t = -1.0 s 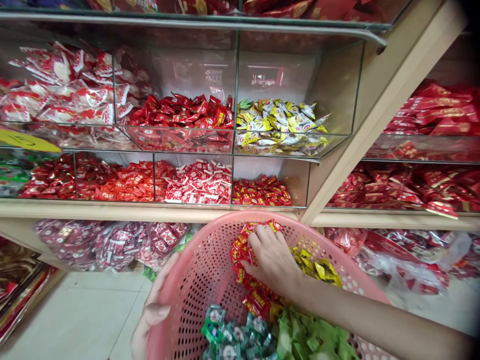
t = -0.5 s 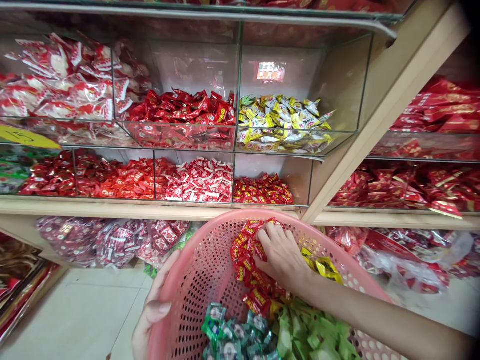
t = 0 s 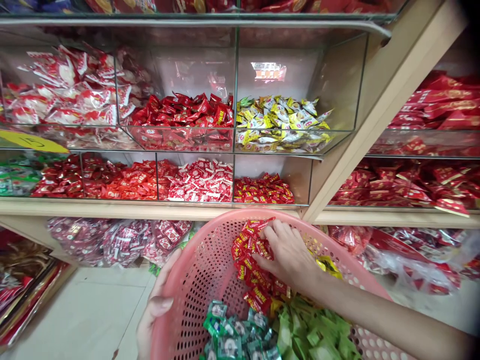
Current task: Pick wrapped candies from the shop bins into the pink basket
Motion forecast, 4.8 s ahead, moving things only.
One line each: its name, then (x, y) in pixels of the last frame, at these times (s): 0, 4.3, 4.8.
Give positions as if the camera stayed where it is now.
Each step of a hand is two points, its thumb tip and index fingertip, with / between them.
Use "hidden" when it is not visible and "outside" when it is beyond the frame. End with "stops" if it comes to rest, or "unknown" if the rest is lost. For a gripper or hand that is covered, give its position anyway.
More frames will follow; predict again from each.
pink plastic basket: (270, 297) hidden (265, 267)
bunch of red and yellow candies: (257, 262) (336, 294) (336, 294)
right hand: (257, 252)/(264, 243) (273, 114)/(275, 119) (281, 111)/(279, 118)

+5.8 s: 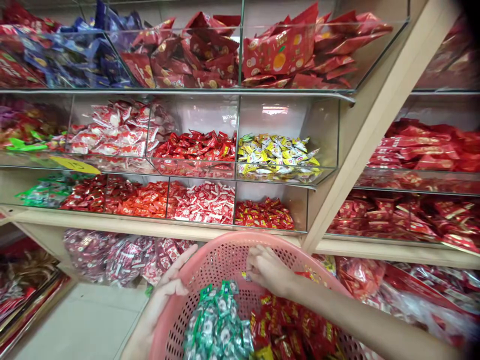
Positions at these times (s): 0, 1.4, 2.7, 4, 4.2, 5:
pink plastic basket: (257, 308) (266, 289) (270, 309) (262, 311) stops
yellow and white wrapped candy: (246, 275) (257, 288) (257, 288) (249, 291) (249, 293) hidden
yellow and white wrapped candy: hidden (301, 149) (258, 219) (239, 279) stops
right hand: (250, 272)/(252, 277) (297, 155)/(300, 162) (265, 217)/(262, 224) (253, 304)/(250, 285) (257, 288)/(253, 283) (231, 284)/(234, 293)

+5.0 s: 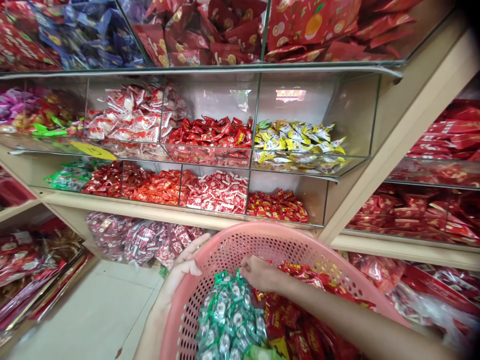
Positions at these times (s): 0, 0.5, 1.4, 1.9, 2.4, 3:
pink plastic basket: (276, 302) (277, 304) (278, 307) (278, 308) (278, 308) (281, 315)
bunch of green and silver candies: (229, 315) (228, 318) (229, 318) (229, 318) (229, 320) (226, 328)
left hand: (200, 247)/(208, 237) (199, 272)/(210, 234) (198, 244)/(208, 238) (198, 273)/(209, 233) (198, 273)/(207, 232) (197, 277)/(208, 234)
right hand: (242, 271)/(244, 280) (215, 277)/(217, 277) (265, 295)/(258, 295) (271, 291)/(265, 293) (245, 283)/(238, 276) (234, 302)/(226, 300)

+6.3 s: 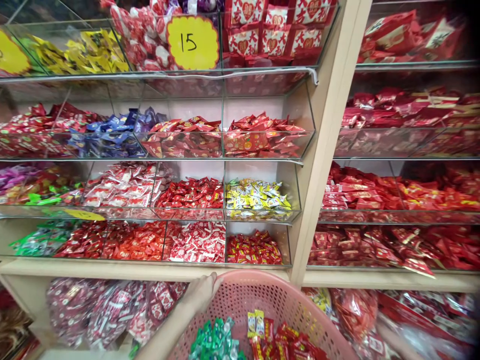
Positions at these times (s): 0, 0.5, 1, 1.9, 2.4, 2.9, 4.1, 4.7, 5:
pink plastic basket: (259, 330) (258, 329) (261, 349) (262, 350) (259, 358) outside (260, 359) outside outside
yellow and white wrapped candy: hidden (267, 204) (252, 237) (241, 327) stops

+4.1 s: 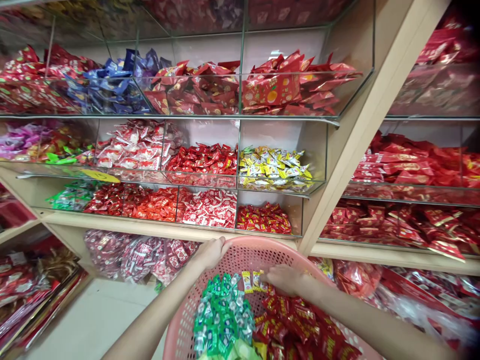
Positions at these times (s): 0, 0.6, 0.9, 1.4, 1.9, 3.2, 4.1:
pink plastic basket: (263, 307) (266, 309) (267, 308) (265, 296) (261, 289) (261, 287) (265, 284)
yellow and white wrapped candy: hidden hidden hidden hidden (270, 165) (255, 280) (254, 281)
right hand: (276, 283)/(266, 286) (298, 292)/(278, 288) outside (292, 178)/(292, 182) (273, 175)/(270, 171) (258, 282)/(253, 273) (309, 159)/(310, 165)

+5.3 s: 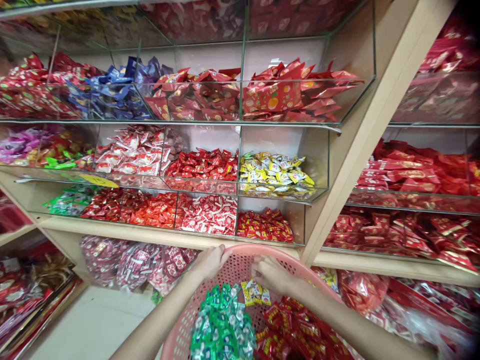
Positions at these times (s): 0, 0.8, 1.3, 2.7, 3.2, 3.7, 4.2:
pink plastic basket: (259, 312) (267, 303) (262, 297) (265, 311) (268, 312) (265, 311) (270, 297)
yellow and white wrapped candy: hidden hidden (292, 167) (268, 273) (267, 277) (268, 282) (265, 288)
left hand: (230, 250)/(224, 257) (230, 251)/(224, 256) (230, 250)/(223, 256) (244, 253)/(242, 248) (254, 253)/(254, 249) stops
right hand: (258, 275)/(257, 281) (287, 192)/(284, 193) (299, 169)/(295, 173) (271, 278)/(269, 282) (272, 280)/(268, 282) (270, 281)/(269, 280) (285, 213)/(286, 219)

